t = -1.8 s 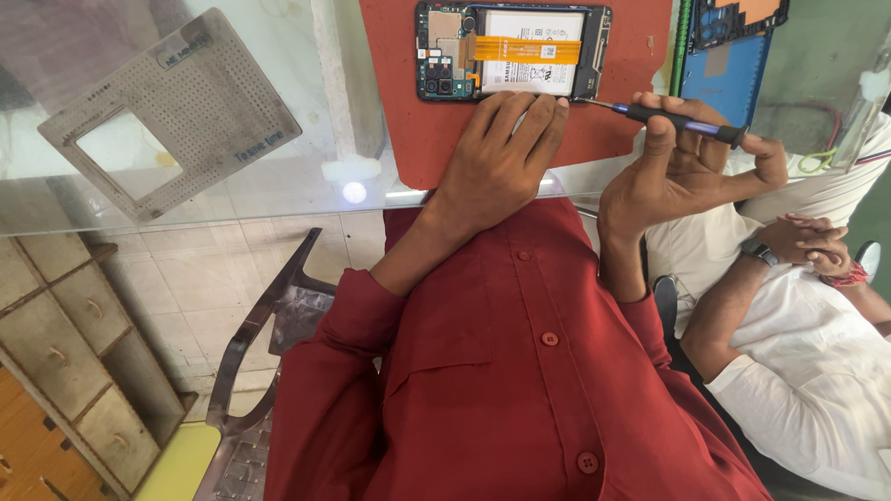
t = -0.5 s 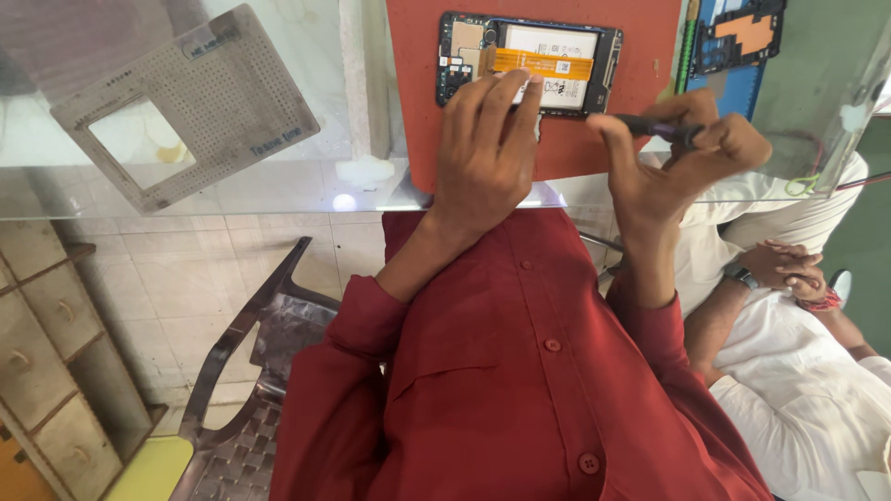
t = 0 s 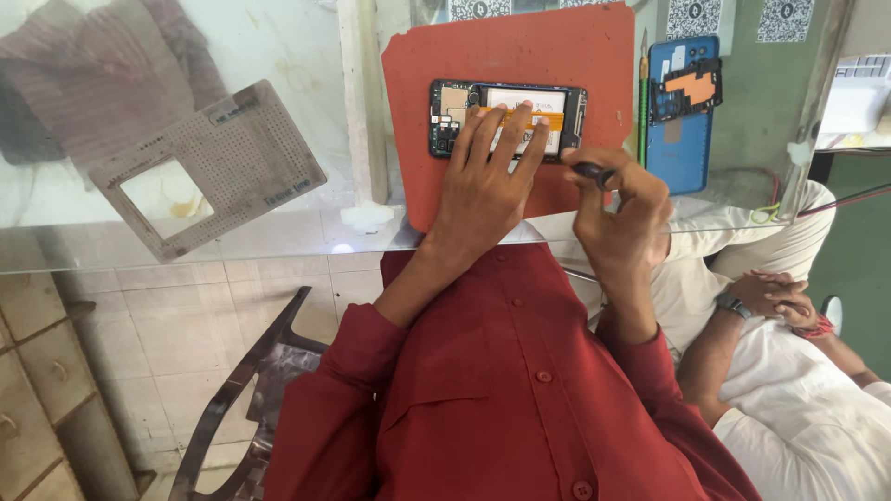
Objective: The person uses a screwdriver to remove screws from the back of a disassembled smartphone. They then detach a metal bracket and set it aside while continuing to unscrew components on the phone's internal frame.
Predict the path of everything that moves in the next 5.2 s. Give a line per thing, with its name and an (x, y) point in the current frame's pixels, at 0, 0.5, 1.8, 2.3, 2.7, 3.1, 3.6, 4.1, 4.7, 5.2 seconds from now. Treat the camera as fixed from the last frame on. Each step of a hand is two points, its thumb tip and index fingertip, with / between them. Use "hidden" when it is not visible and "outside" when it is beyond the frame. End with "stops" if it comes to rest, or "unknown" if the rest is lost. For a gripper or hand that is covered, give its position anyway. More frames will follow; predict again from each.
black and purple screwdriver: (588, 171) (606, 170) (598, 167) (688, 161) (741, 97) (775, 103) (600, 196) (498, 278) (677, 135) (737, 132)
black motherboard cover bracket: (686, 89) (686, 89) (686, 89) (686, 89) (687, 87) (703, 98) (562, 112) (500, 159) (555, 126) (554, 125)
left hand: (527, 165)/(542, 121) (523, 172)/(550, 135) (519, 172)/(547, 141) (514, 171)/(550, 139) (519, 168)/(555, 140) (521, 167)/(552, 138) (461, 162)/(460, 125) (482, 204)/(479, 160) (519, 166)/(520, 144) (521, 162)/(519, 143)
right hand: (567, 169)/(621, 172) (563, 166)/(637, 168) (586, 165)/(628, 178) (649, 159)/(736, 159) (700, 106)/(726, 99) (729, 104)/(737, 106) (592, 145)/(596, 147) (499, 208)/(503, 211) (662, 135)/(666, 115) (707, 129)/(720, 137)

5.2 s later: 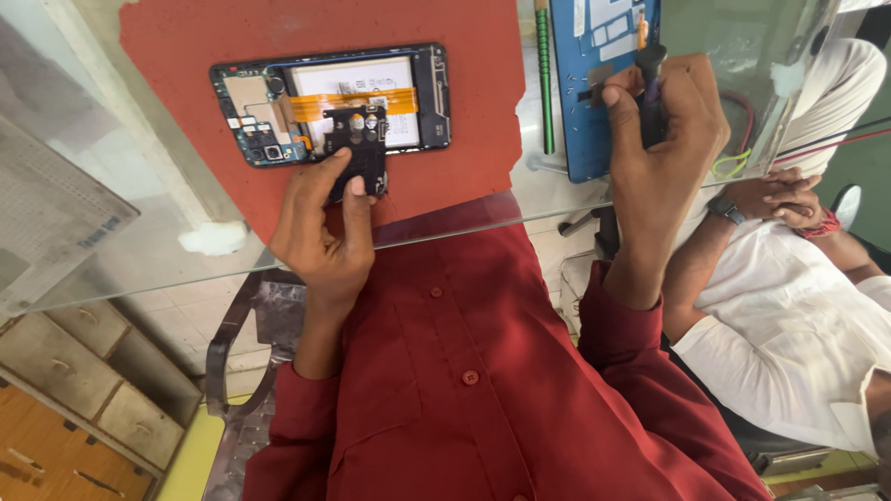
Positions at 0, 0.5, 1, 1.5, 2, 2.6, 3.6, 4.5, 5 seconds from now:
black and purple screwdriver: (650, 95) (618, 108) (631, 96) (613, 152) (470, 193) (400, 183) outside outside (379, 112)
opened smartphone with exposed battery: (331, 104) (331, 104) (331, 104) (331, 104) (331, 104) (331, 104) (331, 104) (342, 104) (295, 120)
black motherboard cover bracket: (356, 149) (359, 153) (350, 165) (343, 191) (312, 221) (249, 217) (209, 133) (258, 107) (224, 133)
tiny black piece: (586, 96) hidden hidden hidden (400, 214) hidden (436, 8) hidden hidden
left hand: (356, 175)/(343, 153) (360, 180)/(344, 158) (354, 188)/(333, 165) (357, 206)/(307, 172) (333, 237)/(289, 192) (276, 213)/(245, 208) (266, 133)/(164, 79) (306, 127)/(224, 53) (280, 172)/(153, 108)
right hand: (613, 89)/(627, 102) (605, 108)/(615, 98) (626, 116)/(620, 111) (543, 149)/(555, 145) (420, 212)/(424, 202) (363, 213)/(356, 194) (464, 1)/outside (465, 26)/(461, 6) (333, 145)/(318, 62)

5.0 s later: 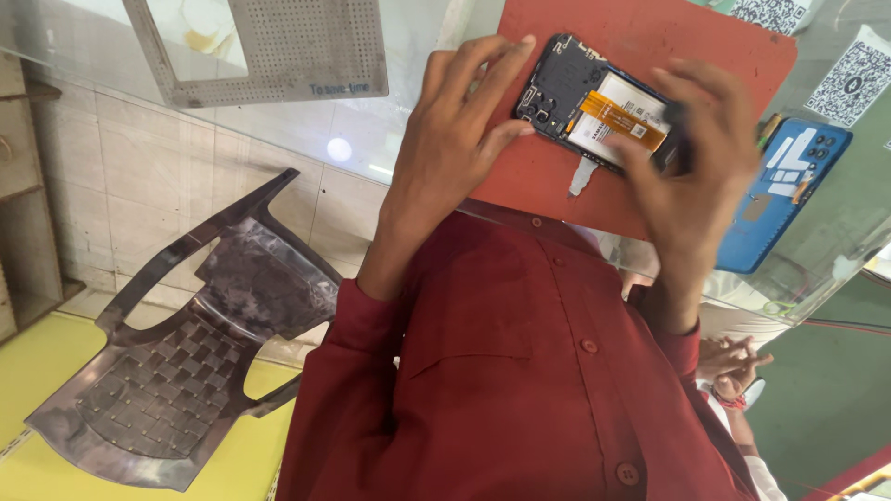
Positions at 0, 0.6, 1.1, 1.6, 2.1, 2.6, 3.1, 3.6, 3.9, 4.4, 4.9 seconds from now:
black and purple screwdriver: (674, 139) (606, 97) (604, 101) (644, 40) (653, 38) (628, 24) (596, 111) (584, 158) (645, 215) (708, 306) (708, 314)
opened smartphone with exposed battery: (599, 109) (594, 107) (600, 107) (599, 117) (599, 120) (591, 112) (588, 107) (623, 100) (641, 121) (678, 178) (687, 183)
black motherboard cover bracket: (560, 86) (556, 80) (561, 79) (565, 87) (562, 92) (556, 74) (551, 80) (582, 76) (618, 117) (699, 221) (715, 227)
left hand: (532, 135)/(527, 38) (517, 129)/(534, 75) (531, 122)/(556, 53) (530, 119)/(554, 53) (526, 125)/(553, 65) (509, 117)/(553, 93) (524, 117)/(544, 103) (562, 106)/(580, 46) (596, 103)/(621, 80) (686, 204)/(725, 194) (702, 224)/(745, 209)
right hand: (601, 141)/(660, 84) (542, 139)/(589, 54) (535, 136)/(590, 47) (594, 66)/(607, 49) (582, 75)/(605, 61) (598, 58)/(612, 42) (552, 136)/(591, 61) (594, 115)/(602, 83) (637, 137)/(656, 118) (681, 223)/(712, 227) (725, 228)/(728, 237)

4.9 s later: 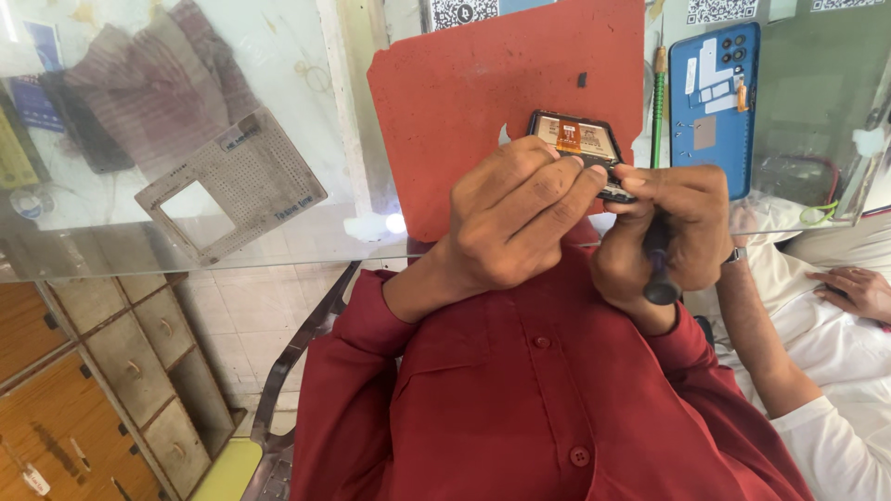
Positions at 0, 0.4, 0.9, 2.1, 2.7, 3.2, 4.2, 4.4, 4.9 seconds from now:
black and purple screwdriver: (659, 260) (719, 248) (659, 285) (456, 236) (839, 159) (820, 148) (689, 148) (590, 115) (553, 100)
opened smartphone with exposed battery: (579, 150) (611, 151) (598, 144) (502, 139) (497, 140) (498, 139) (504, 142) (500, 142) (493, 143)
black motherboard cover bracket: (607, 181) (635, 170) (617, 185) (443, 147) (440, 147) (439, 148) (447, 147) stops
left hand: (584, 187)/(594, 163) (620, 192)/(616, 148) (604, 180)/(617, 165) (451, 180)/(449, 138) (462, 180)/(458, 137) (460, 179)/(457, 139) (475, 182)/(460, 137) (482, 178)/(448, 126) (483, 178)/(448, 123)
right hand: (636, 173)/(639, 181) (676, 170)/(705, 177) (622, 189)/(639, 180) (468, 195)/(464, 184) (800, 164)/outside (777, 131)/outside (665, 148)/(786, 144) (565, 118)/(664, 106) (524, 106)/(616, 87)

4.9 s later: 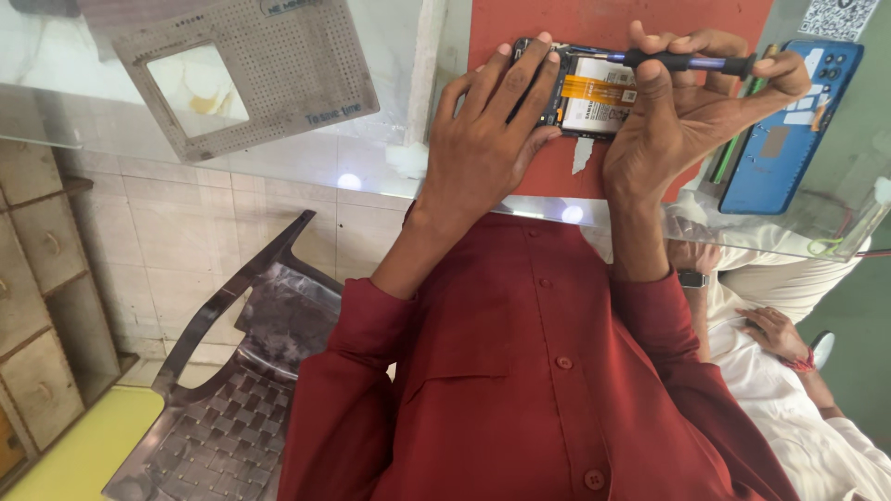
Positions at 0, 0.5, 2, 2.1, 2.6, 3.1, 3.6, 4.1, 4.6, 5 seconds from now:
black and purple screwdriver: (677, 61) (673, 60) (617, 50) (606, 49) (619, 59) (606, 50) (623, 50) (621, 48) (866, 194) (829, 208)
right hand: (643, 60)/(751, 63) (643, 61)/(750, 67) (564, 66)/(662, 48) (588, 61)/(653, 46) (586, 47)/(673, 42) (579, 68)/(660, 48) (599, 62)/(670, 46) (595, 48)/(663, 27) (844, 166)/outside (813, 186)/outside

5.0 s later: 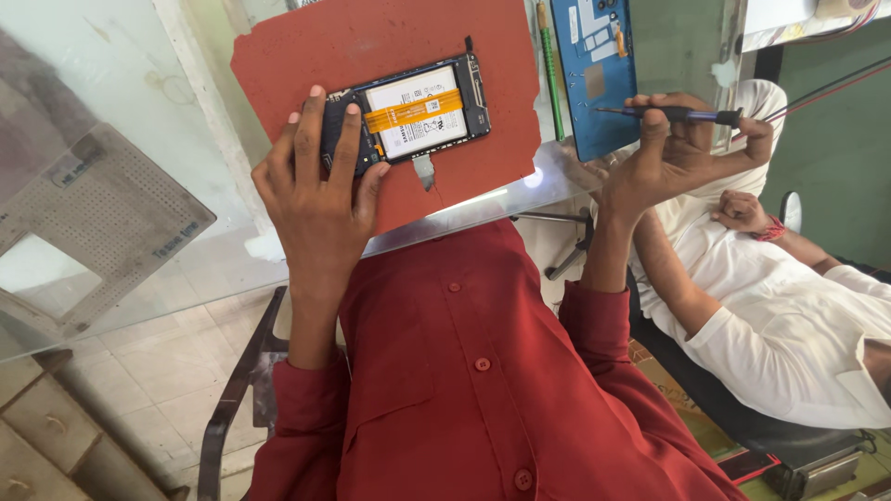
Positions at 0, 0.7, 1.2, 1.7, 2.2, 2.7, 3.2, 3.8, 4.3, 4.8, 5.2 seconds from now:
black and purple screwdriver: (677, 114) (670, 101) (432, 65) (398, 39) (392, 43) (377, 78) (320, 76) (331, 70) (331, 62) (341, 33) (329, 60)
opened smartphone with exposed battery: (406, 116) (404, 114) (389, 113) (387, 112) (384, 111) (378, 116) (373, 120) (374, 122) (383, 117) (384, 116) (376, 127)
black motherboard cover bracket: (343, 132) (342, 132) (351, 124) (354, 118) (353, 118) (353, 119) (354, 121) (353, 121) (355, 118) (357, 115) (353, 123)
left hand: (389, 162)/(353, 111) (391, 167)/(346, 111) (352, 180)/(330, 156) (375, 163)/(323, 119) (375, 163)/(323, 119) (376, 162)/(321, 118) (376, 162)/(313, 117) stops
right hand: (653, 100)/(742, 119) (653, 94)/(747, 105) (409, 68)/(498, 17) (374, 45)/outside (370, 49)/(442, 5) (358, 83)/(423, 70) (307, 88)/(337, 57) (310, 96)/(341, 43) (310, 84)/(347, 11) (337, 66)/outside (310, 79)/(348, 34)

